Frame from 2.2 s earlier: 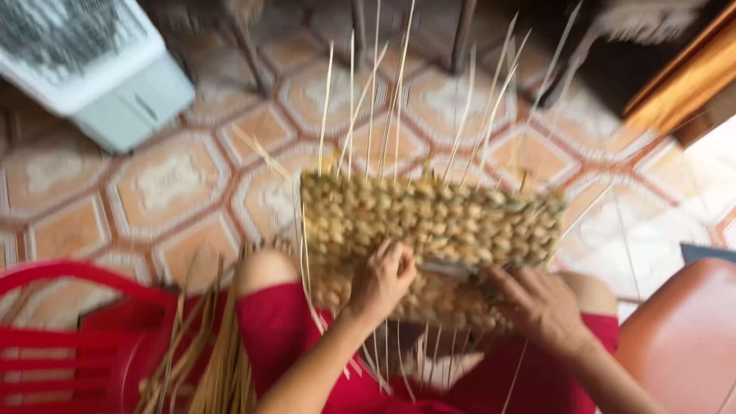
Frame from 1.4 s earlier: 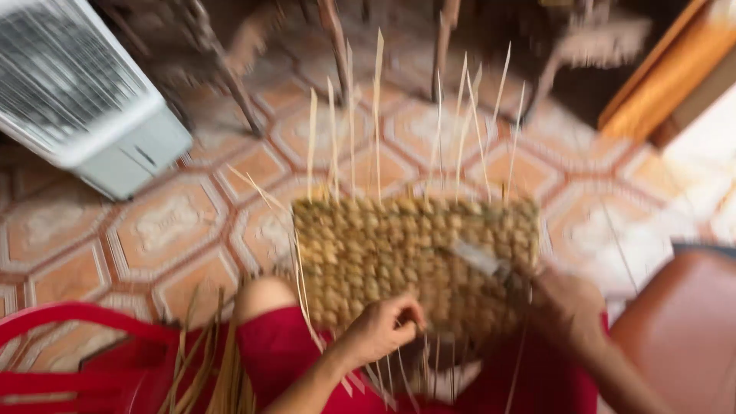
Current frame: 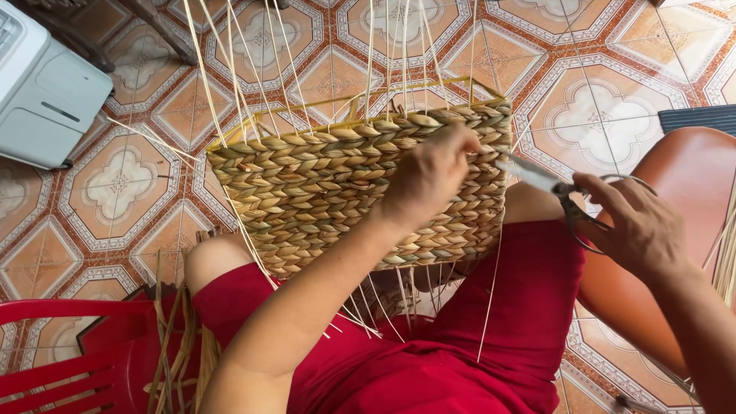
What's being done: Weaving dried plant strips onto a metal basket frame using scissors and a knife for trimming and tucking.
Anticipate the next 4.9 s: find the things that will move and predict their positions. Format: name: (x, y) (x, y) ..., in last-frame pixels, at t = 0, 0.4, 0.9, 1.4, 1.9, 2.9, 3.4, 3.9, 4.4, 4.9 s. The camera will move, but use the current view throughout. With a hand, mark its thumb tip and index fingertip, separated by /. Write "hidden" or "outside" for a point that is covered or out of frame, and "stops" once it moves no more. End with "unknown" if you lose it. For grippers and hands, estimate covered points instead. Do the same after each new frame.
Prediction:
yellow metal basket frame with woven panel: (362, 190) (361, 194) (378, 187) (378, 187) (377, 176) (387, 177) (386, 173) (371, 160) (374, 158) (359, 151)
metal scissors with dark handles: (563, 191) (554, 209) (617, 242) (663, 266) (697, 284) (700, 297) (691, 287) (688, 284) (697, 309) (594, 328)
left hand: (465, 146)/(466, 145) (497, 173)/(495, 168) (356, 190)/(356, 190) (231, 262)/(223, 250) (262, 211)/(258, 200) (375, 170)/(368, 165) (380, 156)/(368, 155) (252, 202)/(230, 189) (268, 162)/(263, 153) (269, 203)/(278, 196)
right hand: (569, 214)/(579, 178) (573, 234)/(570, 195) unknown

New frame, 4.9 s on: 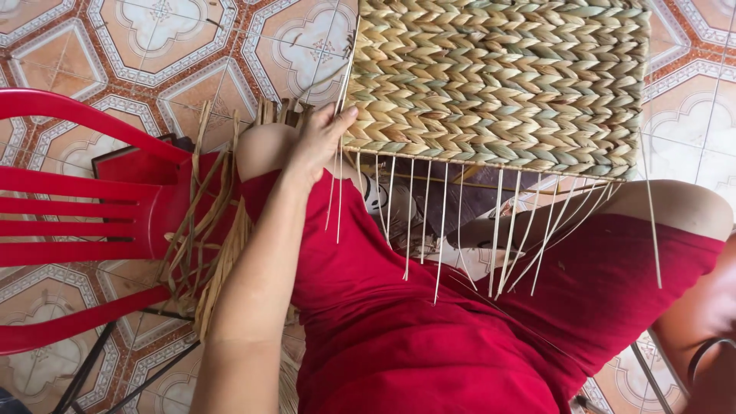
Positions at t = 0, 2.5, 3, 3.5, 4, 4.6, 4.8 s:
yellow metal basket frame with woven panel: (495, 86) hidden (501, 87) (503, 168) (523, 159) (516, 186) (514, 188)
metal scissors with dark handles: (711, 354) hidden outside stops
left hand: (356, 112)/(361, 108) (297, 113)/(272, 75) (326, 120)/(319, 106) (335, 199)/(327, 169) (267, 234)/(253, 219) (375, 162)/(378, 137) (366, 159)/(361, 131)

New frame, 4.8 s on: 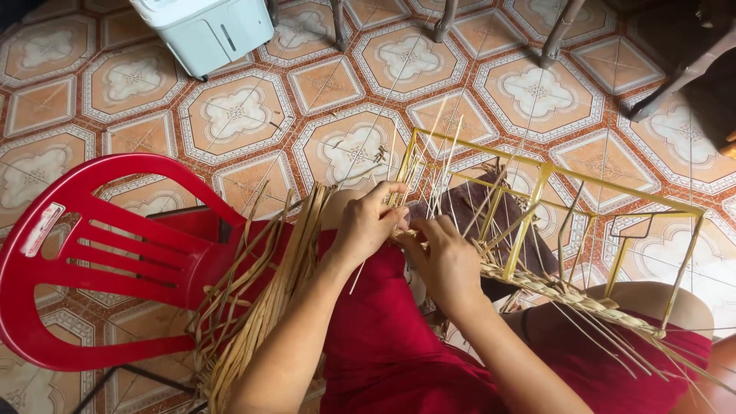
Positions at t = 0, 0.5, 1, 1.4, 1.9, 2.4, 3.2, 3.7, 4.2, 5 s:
left hand: (406, 211)/(405, 190) (418, 240)/(418, 217) (423, 234)/(415, 231) (427, 248)/(437, 241) (434, 248)/(434, 241) (447, 238)/(445, 235) (460, 252)/(456, 244) (459, 275)/(464, 265) (465, 260)/(469, 252) (473, 253)/(471, 249)
right hand: (404, 240)/(416, 224) (423, 237)/(432, 225) (439, 218)/(441, 225) (443, 247)/(451, 245) (445, 248)/(447, 245) (469, 327)/(480, 291) (483, 230)/(478, 232) (472, 272)/(473, 267) (478, 244)/(479, 255) (492, 223)/(485, 227)

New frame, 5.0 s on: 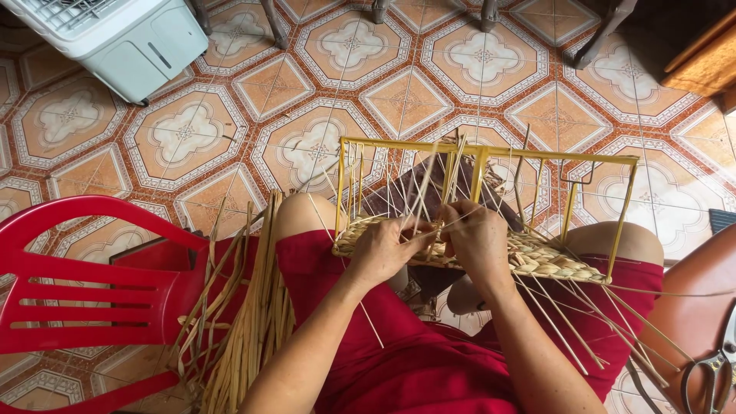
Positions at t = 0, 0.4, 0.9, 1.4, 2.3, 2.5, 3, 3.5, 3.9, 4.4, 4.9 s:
yellow metal basket frame with woven panel: (477, 219) (469, 215) (475, 219) (473, 218) (471, 211) (469, 208) (461, 200) (454, 199) (458, 209) stops
left hand: (432, 242)/(431, 237) (421, 233)/(412, 236) (399, 256)/(382, 234) (440, 267)/(436, 245) (464, 268)/(468, 254) (469, 262)/(470, 236) (494, 250)/(488, 237) (490, 227)/(479, 230) (485, 237)/(482, 236) (492, 229)/(487, 224) (492, 254)/(486, 240)
right hand: (445, 208)/(440, 213) (436, 288)/(435, 279) (451, 249)/(455, 240) (454, 230)/(454, 227) (484, 238)/(487, 236) (482, 234)/(484, 231) (544, 274)/(545, 258) (512, 218)/(511, 216) (512, 234)/(507, 235) (513, 232)/(513, 232) (504, 229)/(505, 225)

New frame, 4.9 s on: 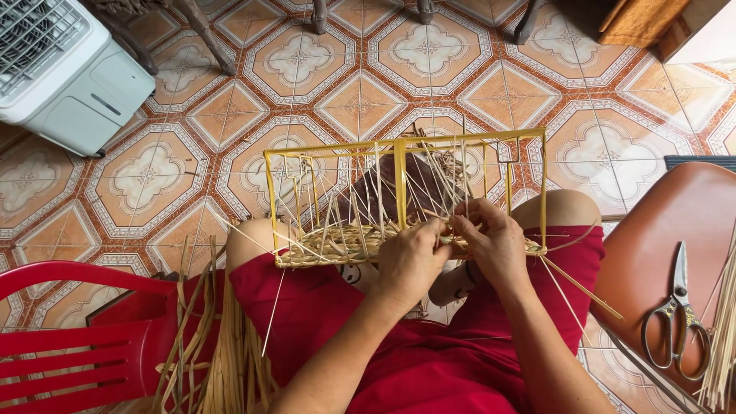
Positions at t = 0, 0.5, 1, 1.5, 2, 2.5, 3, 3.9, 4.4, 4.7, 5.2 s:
yellow metal basket frame with woven panel: (405, 207) (404, 206) (404, 209) (401, 215) (396, 211) (400, 219) (393, 212) (397, 213) (393, 211) (395, 207) (373, 171)
left hand: (449, 245)/(442, 233) (453, 246)/(447, 237) (479, 263)/(473, 253) (466, 248)/(460, 246) (464, 224)/(460, 224) (482, 258)/(468, 240) (481, 231)/(476, 230) (486, 234)/(489, 229) (483, 232)/(486, 230) (490, 261)/(485, 229) (418, 161)/(418, 151)
right hand: (456, 219)/(458, 214) (473, 217)/(462, 215) (492, 237)/(472, 227) (470, 187)/(454, 201) (511, 207)/(509, 195) (482, 213)/(480, 217) (504, 235)/(506, 216) (494, 324)/(494, 314) (525, 213)/(529, 215) (532, 210)/(535, 207) (526, 253)/(518, 238)

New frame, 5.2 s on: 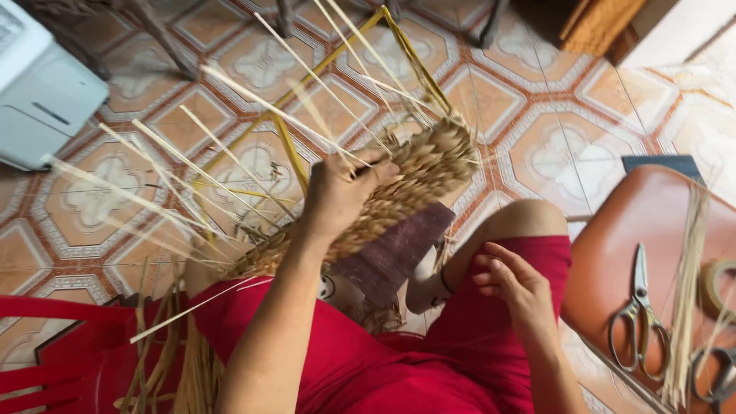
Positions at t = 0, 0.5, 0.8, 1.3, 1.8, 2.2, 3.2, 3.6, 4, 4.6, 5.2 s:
yellow metal basket frame with woven panel: (351, 184) (430, 188) (430, 207) (414, 243) (407, 260) (397, 247) (376, 252) (382, 260) (389, 244) (383, 236) (389, 244)
left hand: (395, 174)/(395, 163) (307, 239)/(316, 234) (276, 315)/(262, 328) (288, 326)/(293, 314) (299, 255)/(320, 260) (300, 264)/(321, 268) (293, 243)/(306, 255) (294, 239)/(309, 247) (285, 243)/(301, 245) (352, 255)/(350, 257) (379, 289)/(372, 278)
right hand: (502, 260)/(495, 246) (506, 247)/(501, 216) (508, 269)/(506, 253) (511, 289)/(510, 272) (531, 290)/(523, 263) (422, 315)/(412, 269) (332, 307)/(317, 282) (297, 340)/(303, 317) (332, 284)/(335, 266) (372, 342)/(373, 282) (464, 222)/(454, 210)

